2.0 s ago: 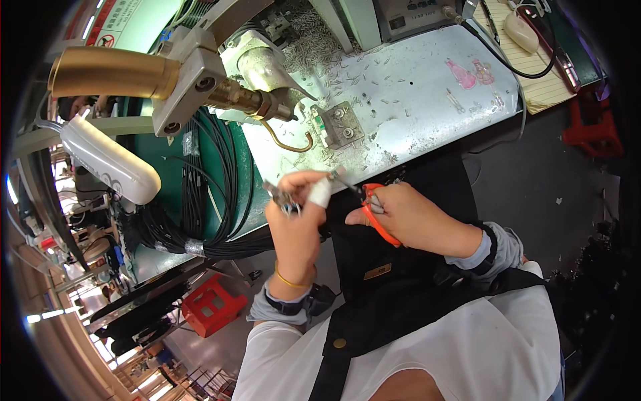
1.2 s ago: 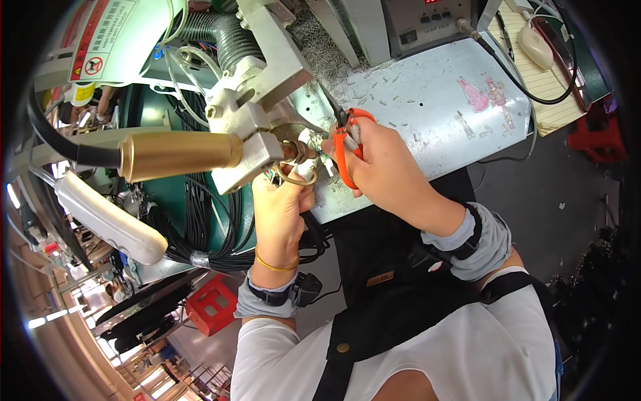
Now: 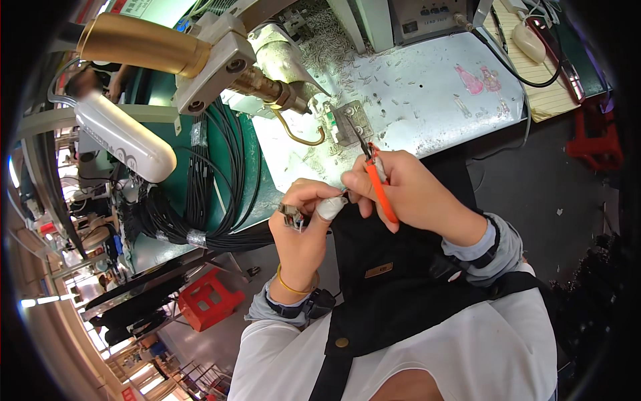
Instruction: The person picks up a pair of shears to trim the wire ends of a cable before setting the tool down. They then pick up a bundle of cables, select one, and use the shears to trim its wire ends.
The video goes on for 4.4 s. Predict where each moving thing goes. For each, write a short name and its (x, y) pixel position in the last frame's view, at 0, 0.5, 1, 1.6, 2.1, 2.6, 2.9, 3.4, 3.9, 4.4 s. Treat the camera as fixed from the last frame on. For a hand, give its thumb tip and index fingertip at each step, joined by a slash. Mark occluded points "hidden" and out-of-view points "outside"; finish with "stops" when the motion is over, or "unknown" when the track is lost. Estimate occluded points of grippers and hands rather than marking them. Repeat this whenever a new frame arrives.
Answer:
orange-handled shears: (373, 168) (376, 220) (380, 190) (379, 183) (352, 107) (352, 109) (380, 129) (376, 173) (373, 211) (374, 185)
bunch of black cables with metal connectors: (301, 215) (298, 206) (295, 210) (288, 161) (294, 143) (293, 145) (292, 171) (311, 212) (291, 199) (308, 212)
left hand: (334, 197)/(329, 187) (339, 203)/(333, 190) (333, 196)/(324, 186) (320, 155)/(321, 147) (313, 132)/(313, 129) (314, 134)/(314, 131) (324, 161)/(324, 151) (337, 195)/(329, 185) (330, 201)/(323, 189) (335, 196)/(329, 186)
right hand: (360, 197)/(360, 191) (368, 196)/(361, 185) (354, 200)/(368, 195) (354, 192)/(374, 194) (341, 120)/(343, 125) (338, 124)/(344, 126) (351, 143)/(357, 144) (354, 187)/(368, 188) (355, 197)/(349, 184) (353, 186)/(353, 184)

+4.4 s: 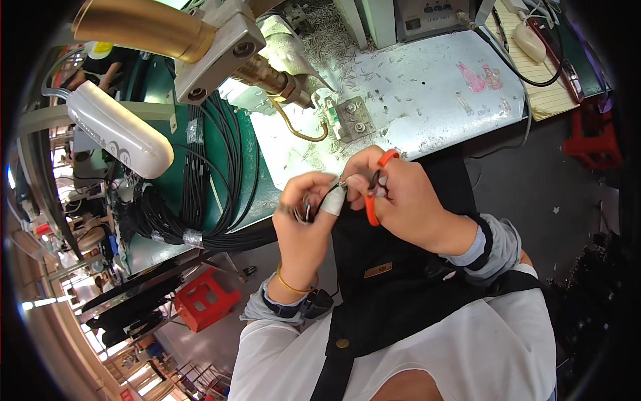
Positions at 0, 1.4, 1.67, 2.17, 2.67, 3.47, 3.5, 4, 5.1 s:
orange-handled shears: (376, 182) (354, 102) (352, 105) (379, 130) (381, 166) (368, 219) (370, 219) (385, 185) (363, 108)
bunch of black cables with metal connectors: (309, 211) (297, 138) (293, 139) (290, 165) (302, 209) (299, 208) (300, 208) (305, 203) (295, 135)
left hand: (337, 194)/(330, 184) (310, 126)/(313, 125) (313, 130)/(314, 126) (319, 156)/(327, 152) (335, 199)/(332, 187) (342, 199)/(336, 193) (342, 200)/(337, 194) (342, 199)/(335, 185) (313, 129)/(313, 125)
right hand: (355, 184)/(354, 181) (340, 116)/(347, 122) (344, 120)/(345, 125) (356, 139)/(361, 139) (362, 183)/(371, 188) (369, 206)/(356, 183) (369, 205)/(357, 184) (362, 190)/(363, 177) (347, 120)/(357, 131)

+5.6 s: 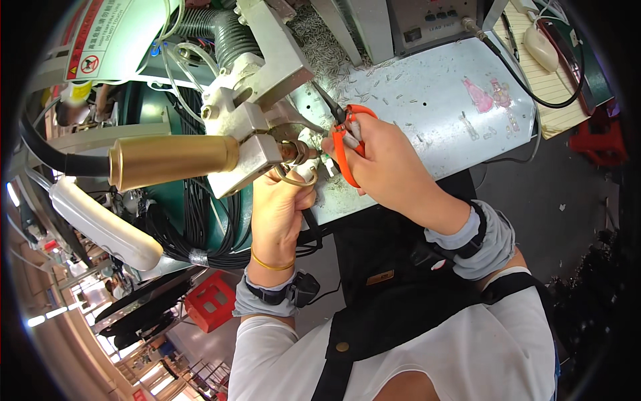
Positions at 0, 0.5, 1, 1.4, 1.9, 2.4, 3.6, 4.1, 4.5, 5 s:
orange-handled shears: (344, 128) (371, 149) (386, 191) (380, 256) (383, 240) (392, 218) (343, 127) (345, 128) (372, 192) (377, 227)
bunch of black cables with metal connectors: (290, 172) (293, 187) (317, 231) (310, 231) (314, 245) (307, 239) (295, 170) (294, 171) (299, 217) (340, 227)
left hand: (305, 162)/(305, 163) (312, 183)/(315, 174) (340, 230)/(344, 215) (335, 235)/(338, 218) (340, 232)/(332, 224) (337, 229)/(330, 219) (303, 158)/(304, 153) (304, 160)/(308, 162) (315, 209)/(324, 195) (348, 223)/(348, 206)
right hand: (331, 143)/(341, 147) (346, 157)/(353, 153) (367, 212)/(360, 199) (361, 225)/(352, 218) (354, 226)/(357, 220) (354, 223)/(362, 216) (330, 142)/(345, 150) (330, 144)/(341, 147) (350, 185)/(361, 174) (355, 223)/(359, 215)

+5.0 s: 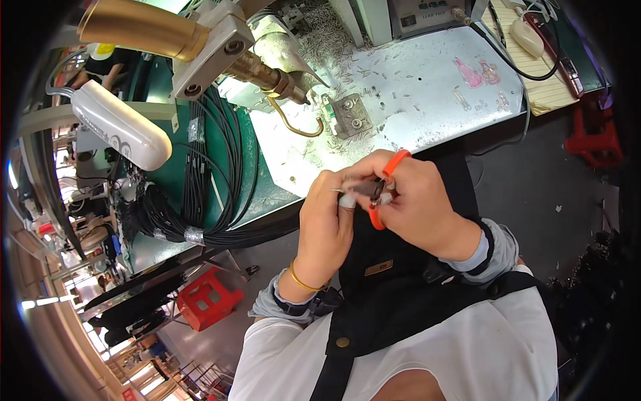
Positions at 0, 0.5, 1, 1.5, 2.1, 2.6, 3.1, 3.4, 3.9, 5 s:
orange-handled shears: (379, 188) (368, 184) (360, 193) (378, 191) (387, 157) (350, 100) (347, 103) (379, 134) (483, 173) (457, 211)
bunch of black cables with metal connectors: (342, 192) (333, 189) (319, 203) (326, 191) (305, 189) (302, 186) (300, 190) (326, 167) (338, 206) (363, 231)
left hand: (349, 191)/(350, 173) (333, 194)/(325, 182) (338, 194)/(330, 182) (335, 194)/(328, 179) (313, 142)/(314, 133) (303, 125)/(310, 125) (305, 132)/(309, 129) (322, 175)/(325, 160) (374, 202)/(374, 196) (373, 255)/(367, 244)
right hand: (357, 184)/(361, 179) (347, 199)/(350, 197) (355, 189)/(351, 181) (360, 198)/(384, 191) (359, 167)/(377, 176) (338, 114)/(343, 118) (336, 119)/(342, 120) (355, 144)/(362, 150) (459, 168)/(458, 180) (424, 225)/(420, 231)

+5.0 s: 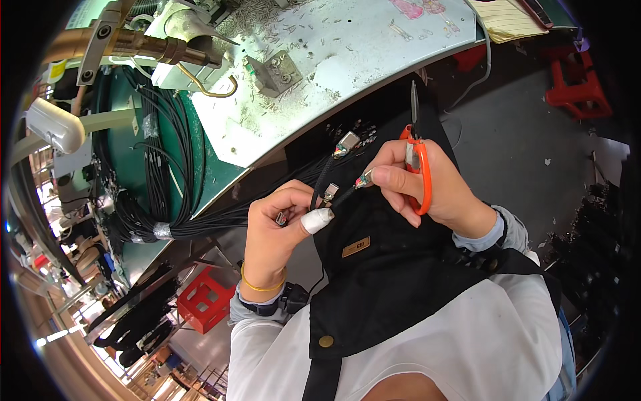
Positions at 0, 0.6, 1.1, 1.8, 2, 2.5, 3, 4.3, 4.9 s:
orange-handled shears: (416, 152) (410, 152) (407, 151) (435, 132) (431, 129) (422, 126) (438, 102) (337, 169) (438, 163)
bunch of black cables with metal connectors: (320, 195) (315, 199) (316, 199) (332, 201) (330, 202) (329, 204) (224, 214) hidden hidden
bunch of black cables with metal connectors: hidden hidden hidden hidden hidden hidden hidden (101, 307) (284, 208)
left hand: (329, 218)/(321, 207) (325, 225)/(315, 214) (326, 223)/(316, 216) (333, 220)/(325, 210) (333, 224)/(328, 210) (333, 224)/(327, 211) (310, 197)/(289, 162) (105, 306)/(100, 285) (352, 181)/(361, 149)
right hand: (376, 172)/(375, 183) (363, 181)/(364, 194) (361, 178)/(362, 191) (382, 132)/(367, 148) (379, 129)/(366, 148) (374, 125)/(364, 145) (397, 96)/(381, 97) (293, 183)/(286, 176) (428, 157)/(367, 69)

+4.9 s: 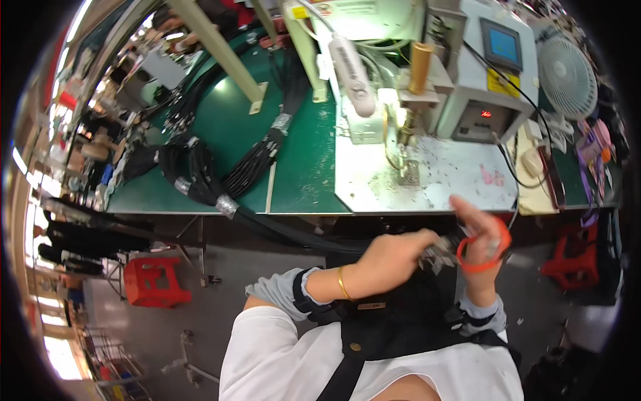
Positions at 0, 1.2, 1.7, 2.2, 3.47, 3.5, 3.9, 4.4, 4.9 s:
orange-handled shears: (484, 249) (419, 215) (404, 230) (406, 238) (415, 221) (420, 215) (414, 158) (412, 162) (420, 196)
bunch of black cables with metal connectors: (361, 251) (370, 220) (364, 203) (364, 205) (366, 174) (367, 169) (368, 163) (367, 164) (363, 193)
left hand: (415, 255)/(432, 239) (386, 221)/(384, 215) (381, 214)/(380, 208) (381, 221)/(381, 214) (385, 186)/(384, 183) (386, 180)/(386, 179) (383, 164)/(383, 162) (383, 166)/(384, 165) (383, 200)/(383, 195)
right hand: (485, 242)/(471, 201) (403, 212)/(405, 213) (393, 211)/(396, 208) (397, 218)/(398, 210) (401, 219)/(410, 226) (404, 213)/(412, 222) (402, 161)/(405, 170) (400, 164)/(403, 172) (407, 188)/(416, 187)

